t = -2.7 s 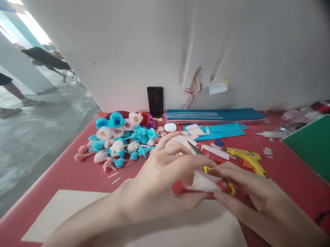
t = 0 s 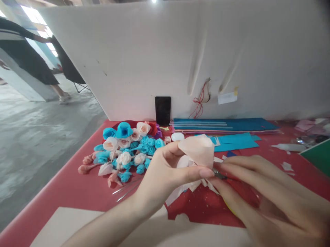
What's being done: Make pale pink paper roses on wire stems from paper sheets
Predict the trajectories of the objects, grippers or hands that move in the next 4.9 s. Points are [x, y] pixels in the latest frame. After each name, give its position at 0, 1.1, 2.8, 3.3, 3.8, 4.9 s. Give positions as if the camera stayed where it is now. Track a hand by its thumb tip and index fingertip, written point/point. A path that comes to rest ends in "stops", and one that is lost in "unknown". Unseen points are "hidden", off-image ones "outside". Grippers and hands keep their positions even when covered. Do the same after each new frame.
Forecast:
pale pink paper rose on a wire stem: [199, 151] [201, 147] [187, 139] [182, 134] [201, 144] [169, 120]
left hand: [218, 172]/[209, 169] [212, 159]/[205, 162] [199, 150]/[196, 148] [192, 141]/[192, 144] [206, 153]/[208, 156] [173, 125]/[177, 134]

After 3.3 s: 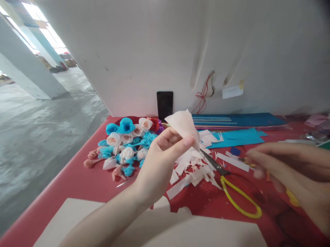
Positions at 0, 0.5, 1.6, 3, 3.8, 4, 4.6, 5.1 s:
pale pink paper rose on a wire stem: [185, 128] [204, 137] [171, 113] [203, 136] [199, 133] [201, 135] [204, 139] [202, 136]
left hand: [195, 134]/[195, 137] [209, 146]/[211, 150] [175, 119]/[179, 128] [209, 146]/[212, 153] [203, 141]/[206, 145] [205, 144]/[208, 147] [206, 146]/[211, 151] [206, 145]/[210, 148]

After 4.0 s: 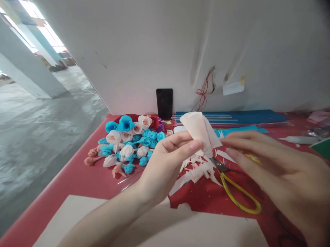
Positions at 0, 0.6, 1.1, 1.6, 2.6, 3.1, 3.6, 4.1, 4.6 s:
pale pink paper rose on a wire stem: [200, 131] [203, 135] [200, 132] [195, 127] [172, 113] [193, 127] [181, 117] [194, 126] [194, 126]
left hand: [204, 139]/[207, 143] [205, 142]/[210, 146] [205, 141]/[209, 144] [200, 135]/[203, 141] [174, 120]/[176, 133] [196, 135]/[208, 138] [182, 124]/[184, 129] [194, 134]/[199, 136] [197, 134]/[204, 135]
right hand: [230, 148]/[219, 145] [210, 159]/[207, 165] [208, 159]/[205, 168] [213, 159]/[203, 166] [228, 152]/[224, 157] [186, 158]/[185, 162] [211, 149]/[213, 153] [216, 140]/[223, 151] [208, 143]/[214, 162]

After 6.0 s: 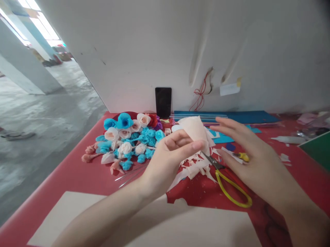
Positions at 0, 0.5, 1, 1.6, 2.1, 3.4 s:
pale pink paper rose on a wire stem: [196, 134] [210, 158] [217, 170] [219, 170] [213, 166] [208, 161]
left hand: [206, 139]/[206, 142] [232, 170]/[230, 165] [237, 193]/[239, 177] [252, 195]/[243, 188] [238, 191]/[243, 181] [232, 176]/[233, 174]
right hand: [223, 144]/[210, 130] [238, 181]/[227, 170] [236, 176]/[234, 177] [228, 176]/[236, 183] [223, 172]/[231, 179] [261, 163]/[262, 163]

